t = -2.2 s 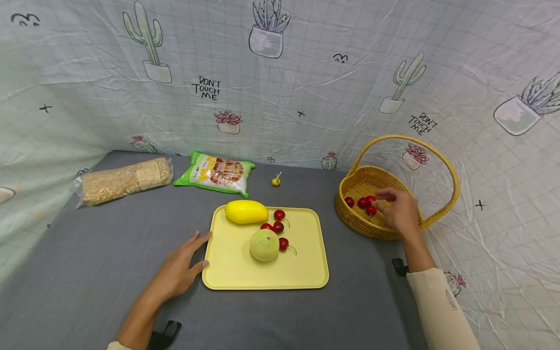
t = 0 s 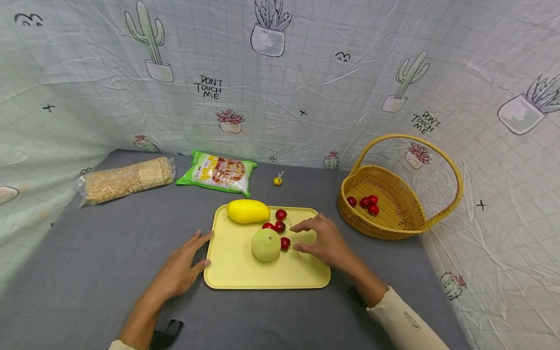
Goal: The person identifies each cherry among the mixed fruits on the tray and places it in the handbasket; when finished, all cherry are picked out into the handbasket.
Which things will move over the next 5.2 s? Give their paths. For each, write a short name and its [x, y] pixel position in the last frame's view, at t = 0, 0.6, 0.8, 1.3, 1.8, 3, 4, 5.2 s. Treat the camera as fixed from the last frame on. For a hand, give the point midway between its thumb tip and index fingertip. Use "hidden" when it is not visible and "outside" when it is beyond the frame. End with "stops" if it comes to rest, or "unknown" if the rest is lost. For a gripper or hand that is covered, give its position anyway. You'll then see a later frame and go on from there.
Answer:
red cherry: [285, 243] [285, 243] [285, 245] [288, 242] [294, 235] [326, 213] [354, 198] [364, 189]
right hand: [291, 240] [282, 246] [282, 248] [286, 246] [294, 239] [326, 216] [354, 200] [365, 190]

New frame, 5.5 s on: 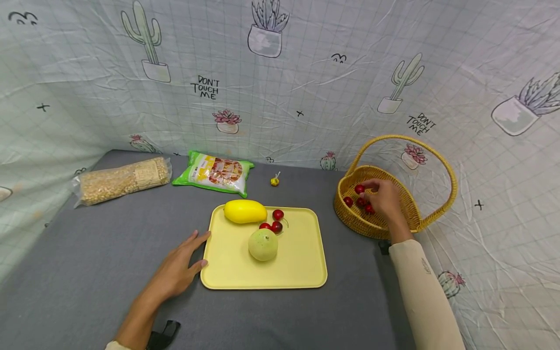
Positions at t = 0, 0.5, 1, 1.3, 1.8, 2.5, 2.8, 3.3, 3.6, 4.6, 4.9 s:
right hand: [360, 190] [357, 191] [356, 192] [355, 192] [357, 187] [350, 181] [337, 186] [315, 200] [303, 211] [276, 227] [271, 227]

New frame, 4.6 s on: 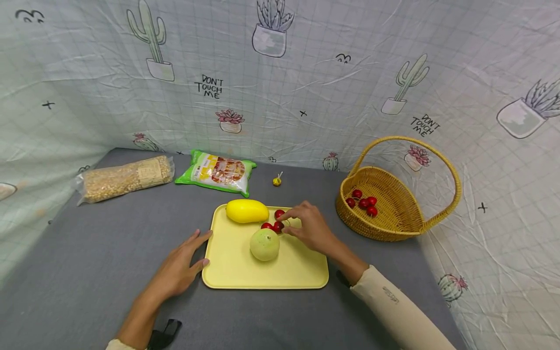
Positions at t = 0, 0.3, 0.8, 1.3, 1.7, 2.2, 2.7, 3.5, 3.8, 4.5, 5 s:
red cherry: [278, 227] [279, 227] [281, 228] [291, 231] [296, 226] [310, 214] [326, 204] [353, 195] [362, 193] [379, 192] [385, 196]
right hand: [278, 227] [273, 227] [277, 229] [286, 231] [292, 228] [307, 216] [324, 206] [351, 195] [361, 193] [377, 190] [385, 194]

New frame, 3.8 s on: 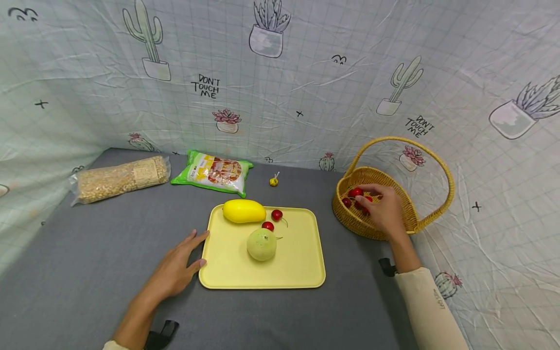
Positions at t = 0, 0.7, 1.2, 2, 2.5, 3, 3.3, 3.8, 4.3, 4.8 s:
red cherry: [358, 193] [374, 192] [381, 196] [380, 201] [379, 204] stops
right hand: [357, 193] [373, 190] [381, 193] [380, 199] [378, 203] [379, 201] [382, 194] [383, 186] [373, 183] [347, 192]

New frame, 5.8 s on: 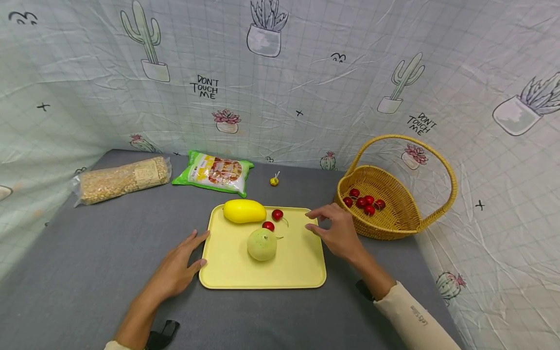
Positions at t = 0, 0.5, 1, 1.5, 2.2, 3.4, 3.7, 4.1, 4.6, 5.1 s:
red cherry: [268, 227] [268, 227] [268, 227] [267, 226] [272, 226] [293, 211] [300, 204] [313, 196] [330, 188] [348, 183]
right hand: [305, 223] [289, 238] [280, 240] [277, 240] [280, 240] [304, 220] [312, 214] [324, 206] [343, 198] [361, 194]

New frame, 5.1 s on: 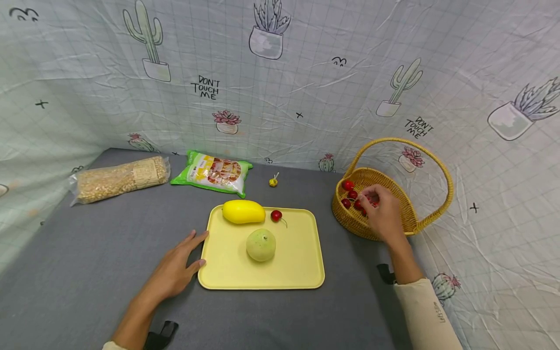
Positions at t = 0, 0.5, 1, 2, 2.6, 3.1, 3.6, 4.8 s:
red cherry: [347, 185] [362, 186] [367, 185] [364, 190] stops
right hand: [360, 196] [373, 195] [378, 194] [374, 198] [374, 197] [376, 187] [359, 189] [298, 215]

